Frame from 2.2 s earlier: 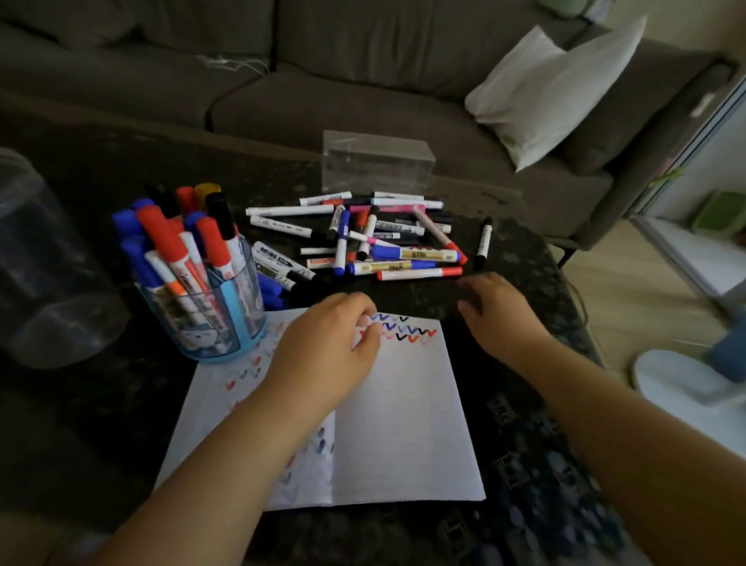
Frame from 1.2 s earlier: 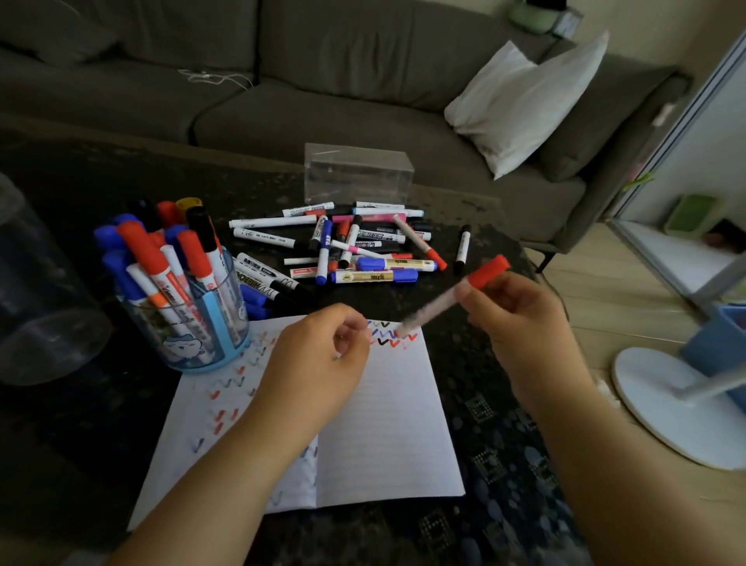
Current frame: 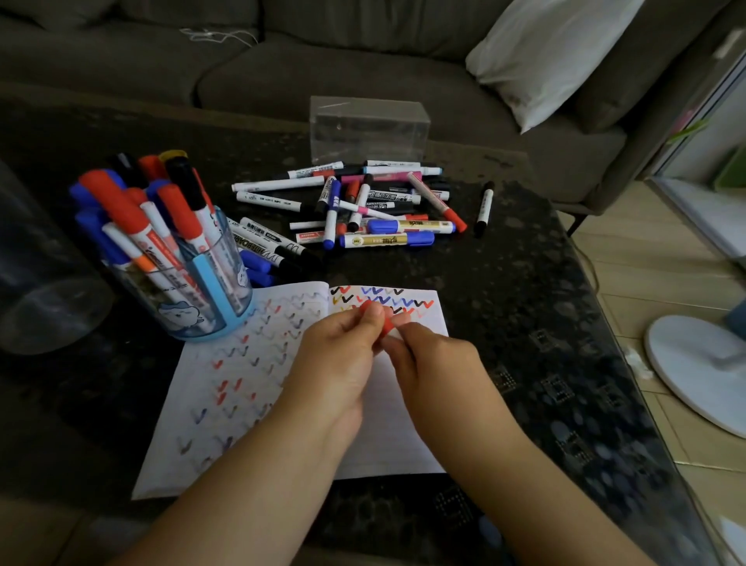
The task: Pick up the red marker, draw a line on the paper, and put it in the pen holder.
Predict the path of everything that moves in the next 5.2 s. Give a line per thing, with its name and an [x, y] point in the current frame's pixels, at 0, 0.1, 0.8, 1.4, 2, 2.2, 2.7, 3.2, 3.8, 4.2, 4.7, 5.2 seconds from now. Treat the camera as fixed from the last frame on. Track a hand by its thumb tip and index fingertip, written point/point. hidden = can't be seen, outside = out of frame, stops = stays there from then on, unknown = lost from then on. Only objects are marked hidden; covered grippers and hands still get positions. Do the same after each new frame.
white marker with red ends: [396, 335] [396, 332] [397, 330] [412, 351] [436, 386] [442, 387] [477, 422] [507, 451] [500, 289] [485, 293] [480, 298] [506, 281]
red marker cap: [382, 320] [384, 316] [390, 316] [392, 309] [395, 302] [397, 294] [375, 304] [356, 313] [395, 343] [414, 358] [413, 360] [382, 322]
left hand: [381, 300]/[402, 312] [379, 298]/[402, 309] [385, 300]/[413, 319] [392, 298]/[411, 326] [402, 292]/[436, 310] [405, 283]/[435, 304] [430, 319]/[461, 344] [381, 309]/[389, 316] [409, 347]/[401, 343] [427, 366]/[415, 368] [424, 367]/[413, 369] [383, 319]/[393, 312]
right hand: [384, 327]/[384, 327] [384, 328]/[378, 331] [384, 325]/[384, 321] [387, 328]/[380, 374] [406, 301]/[397, 350] [408, 298]/[393, 342] [436, 348]/[434, 363] [456, 357]/[442, 320] [467, 260]/[438, 287] [447, 285]/[458, 303] [445, 294]/[460, 308] [457, 271]/[464, 291]

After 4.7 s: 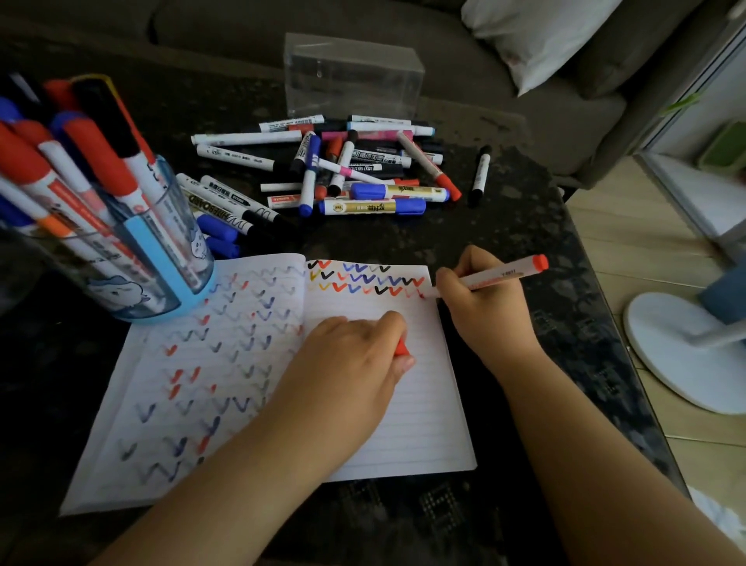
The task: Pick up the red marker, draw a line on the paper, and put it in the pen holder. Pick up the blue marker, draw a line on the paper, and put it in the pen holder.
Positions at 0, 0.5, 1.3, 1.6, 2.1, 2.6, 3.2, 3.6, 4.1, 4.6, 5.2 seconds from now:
white marker with red ends: [487, 278] [522, 264] [454, 282] [404, 321] [382, 344] [302, 296] [200, 271] [135, 217] [81, 162] [147, 138] [147, 138]
red marker cap: [402, 347] [369, 303] [358, 300] [329, 345] [308, 363] [230, 307] [231, 210] [221, 176] [96, 85] [125, 80] [125, 80]
light blue pen holder: [126, 249] [126, 249] [126, 249] [126, 249] [126, 249] [126, 249] [127, 258] [139, 261] [136, 257] [113, 252] [116, 260]
left hand: [415, 355]/[402, 356] [368, 299]/[381, 292] [340, 305]/[363, 297] [316, 340]/[329, 368] [294, 361]/[307, 397] [226, 316]/[233, 315] [48, 270]/[23, 228] [60, 308]/[25, 209] [63, 275]/[40, 211] [99, 267]/[105, 240] [288, 227]/[292, 224]
right hand: [438, 270]/[454, 286] [455, 244]/[463, 267] [396, 258]/[406, 295] [360, 302]/[374, 340] [338, 328]/[362, 360] [340, 266]/[357, 275] [150, 259]/[150, 282] [43, 215]/[30, 234] outside/[26, 145] [109, 257]/[119, 199] [326, 194]/[333, 194]

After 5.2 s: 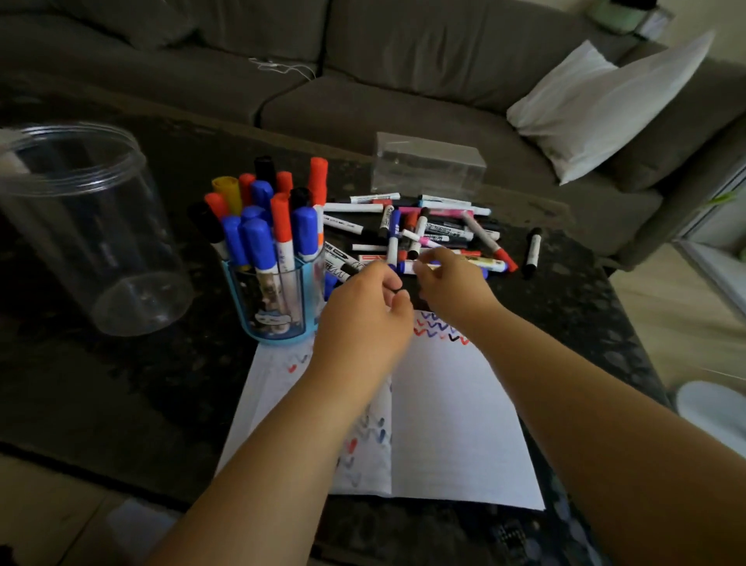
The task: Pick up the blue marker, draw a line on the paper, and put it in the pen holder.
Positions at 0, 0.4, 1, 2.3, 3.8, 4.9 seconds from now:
slim blue and white marker: [394, 238] [395, 231] [424, 382] [428, 421] [477, 325] [463, 337]
slim blue marker cap: [395, 218] [395, 212] [419, 305] [402, 336] [398, 378] [398, 380]
left hand: [402, 283]/[405, 281] [378, 282]/[385, 282] [436, 323]/[456, 333] [412, 323]/[441, 341] [417, 371]/[412, 367] [420, 370]/[421, 351]
right hand: [414, 259]/[415, 259] [390, 255]/[394, 272] [414, 400]/[388, 426] [416, 353]/[394, 385] [433, 306]/[416, 318] [420, 327]/[420, 335]

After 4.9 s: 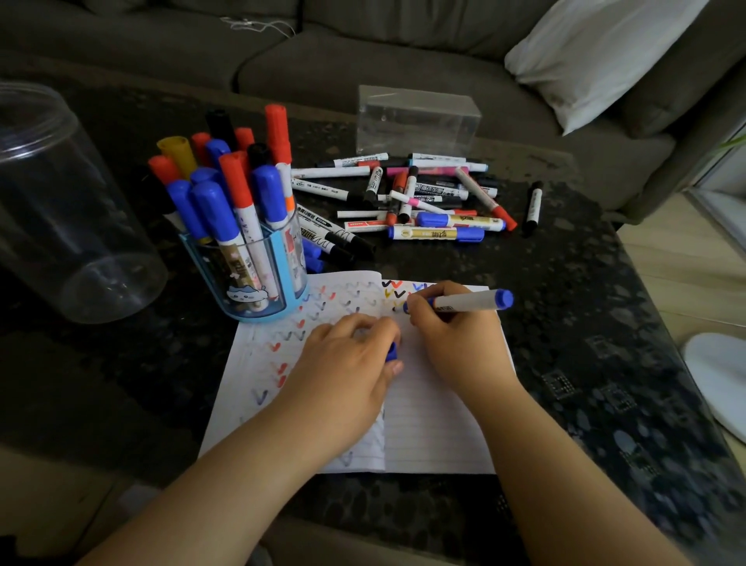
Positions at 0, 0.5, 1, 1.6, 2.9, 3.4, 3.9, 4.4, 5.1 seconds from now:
slim blue and white marker: [458, 302] [457, 304] [497, 289] [497, 292] outside hidden hidden hidden hidden
slim blue marker cap: [392, 351] [391, 352] [353, 303] [409, 327] hidden hidden hidden hidden hidden
thick blue marker with gold label: [460, 221] [460, 221] [460, 221] [460, 221] [460, 221] [460, 221] [460, 221] [460, 221] [467, 189]
thick blue marker cap: [432, 219] [432, 219] [432, 219] [432, 219] [432, 219] [432, 219] [432, 219] [432, 219] [461, 178]
left hand: [410, 340]/[412, 320] [407, 341]/[409, 320] [360, 294]/[366, 293] [404, 313]/[420, 352] unknown
right hand: [411, 294]/[411, 303] [408, 296]/[409, 307] [445, 267]/[427, 274] [445, 272]/[458, 303] unknown

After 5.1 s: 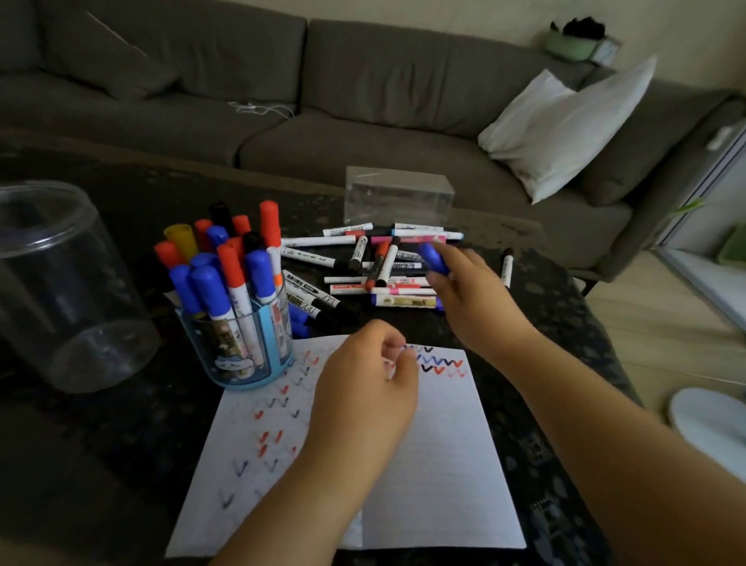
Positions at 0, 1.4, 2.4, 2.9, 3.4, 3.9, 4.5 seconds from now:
thick blue marker with gold label: [438, 264] [422, 423] [432, 436] [428, 453] [438, 438] [453, 523] [493, 552]
thick blue marker cap: [431, 256] [391, 352] [393, 362] [395, 379] [403, 366] [422, 432] [362, 450]
left hand: [411, 338]/[411, 337] [396, 345]/[420, 366] [407, 356]/[432, 377] [394, 338]/[423, 368] [396, 346]/[441, 371] [424, 392]/[450, 429] [383, 435]/[379, 436]
right hand: [429, 268]/[426, 244] [394, 363]/[387, 418] [407, 370]/[400, 419] [403, 370]/[388, 424] [409, 373]/[392, 419] [421, 419]/[403, 485] [475, 499]/[448, 463]

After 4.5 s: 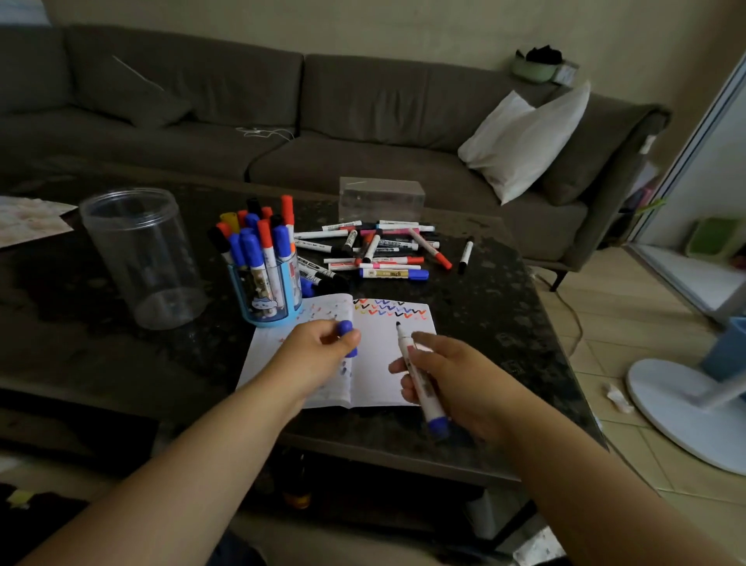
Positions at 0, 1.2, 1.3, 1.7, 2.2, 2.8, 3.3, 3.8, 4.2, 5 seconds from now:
thick blue marker with gold label: [421, 382] [390, 304] [388, 305] [394, 305] [407, 287] [401, 290] [404, 276] [374, 299] [41, 402] hidden
thick blue marker cap: [347, 338] [353, 334] [355, 335] [354, 336] [343, 310] [358, 309] [362, 297] [323, 317] outside hidden
left hand: [359, 326]/[357, 332] [347, 318]/[342, 319] [348, 320]/[345, 317] [348, 321]/[344, 320] [338, 302]/[342, 302] [350, 307]/[365, 311] [352, 288]/[368, 304] [324, 313]/[341, 308] outside [23, 474]/[14, 474]
right hand: [407, 348]/[396, 339] [368, 301]/[377, 311] [365, 301]/[375, 312] [373, 302]/[381, 311] [385, 281]/[388, 288] [381, 279]/[393, 294] [386, 267]/[397, 276] [391, 269]/[379, 298] [42, 383]/[58, 396] [206, 395]/[211, 380]

